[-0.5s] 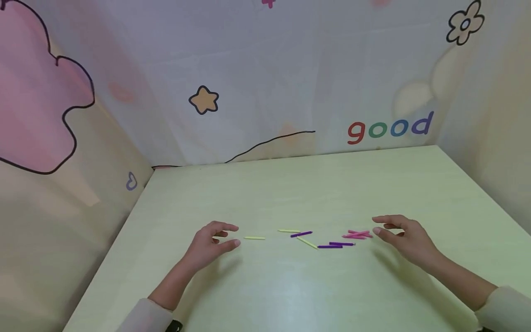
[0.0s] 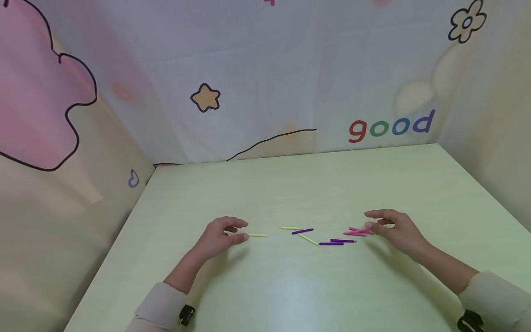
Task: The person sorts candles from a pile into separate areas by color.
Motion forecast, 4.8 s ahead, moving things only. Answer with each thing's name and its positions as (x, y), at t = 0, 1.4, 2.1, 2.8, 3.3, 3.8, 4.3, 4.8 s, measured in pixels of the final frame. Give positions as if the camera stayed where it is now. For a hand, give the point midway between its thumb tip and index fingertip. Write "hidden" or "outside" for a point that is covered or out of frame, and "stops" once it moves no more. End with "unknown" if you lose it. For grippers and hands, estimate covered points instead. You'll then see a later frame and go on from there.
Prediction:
yellow candle: (256, 235) (256, 237) (257, 239) (259, 238) (263, 230) (270, 217) (277, 211) (286, 202)
left hand: (251, 227) (253, 235) (253, 234) (254, 234) (258, 227) (265, 215) (273, 209) (281, 202)
right hand: (362, 215) (359, 229) (360, 229) (360, 237) stops

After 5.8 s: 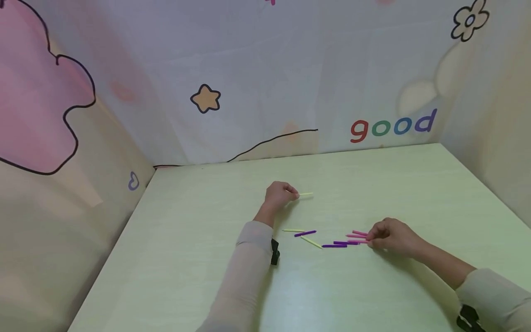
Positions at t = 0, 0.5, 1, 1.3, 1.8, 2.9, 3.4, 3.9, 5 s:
left hand: (298, 193) (300, 196) (299, 194) (304, 197) (305, 207) (299, 228) (296, 233) stops

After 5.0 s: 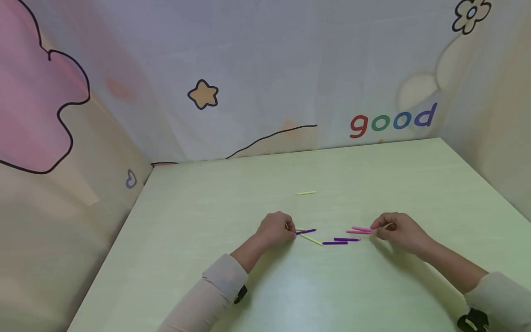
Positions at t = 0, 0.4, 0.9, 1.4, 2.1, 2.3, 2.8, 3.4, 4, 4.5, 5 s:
pink candle: (364, 229) (367, 223) (378, 221) (387, 218) (392, 209) (394, 206) (400, 207) stops
right hand: (368, 227) (371, 223) (381, 221) (390, 216) (393, 207) (395, 205) (403, 205) (402, 205) (399, 205) (392, 214) (384, 220)

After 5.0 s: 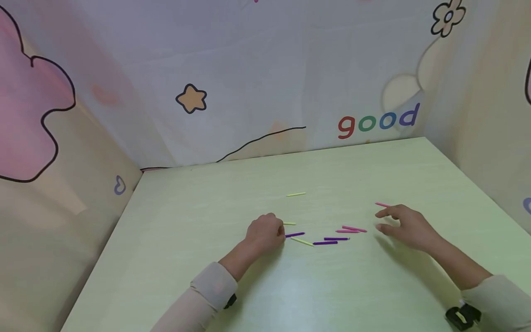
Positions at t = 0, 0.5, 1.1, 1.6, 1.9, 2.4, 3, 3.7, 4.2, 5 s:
purple candle: (294, 235) (294, 235) (293, 235) (294, 236) (295, 233) (291, 231) (269, 228) (249, 226) (236, 225) (231, 232)
left hand: (283, 232) (283, 231) (283, 232) (283, 232) (285, 231) (280, 229) (261, 227) (243, 225) (231, 225) (226, 230)
right hand: (372, 219) (363, 223) (359, 228) stops

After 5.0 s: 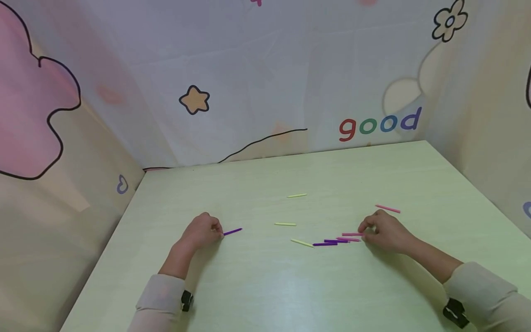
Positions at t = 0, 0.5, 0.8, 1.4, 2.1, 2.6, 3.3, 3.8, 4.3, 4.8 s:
left hand: (227, 230) (231, 229) (234, 231) (249, 231) (263, 226) (270, 223) (279, 222) (281, 222) stops

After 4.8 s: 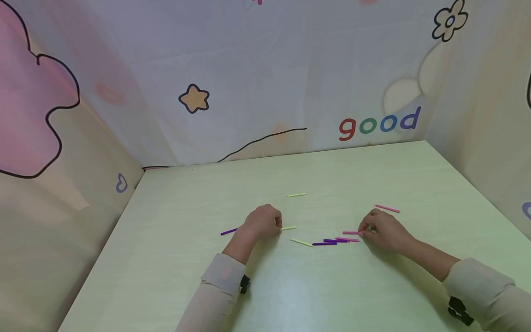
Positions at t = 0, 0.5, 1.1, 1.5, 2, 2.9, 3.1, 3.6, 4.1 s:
pink candle: (354, 232) (356, 220) (365, 223) (376, 221) (387, 218) (397, 213) stops
right hand: (357, 229) (360, 218) (368, 220) (378, 220) (390, 217) (397, 212) (398, 212) (396, 211) (388, 212)

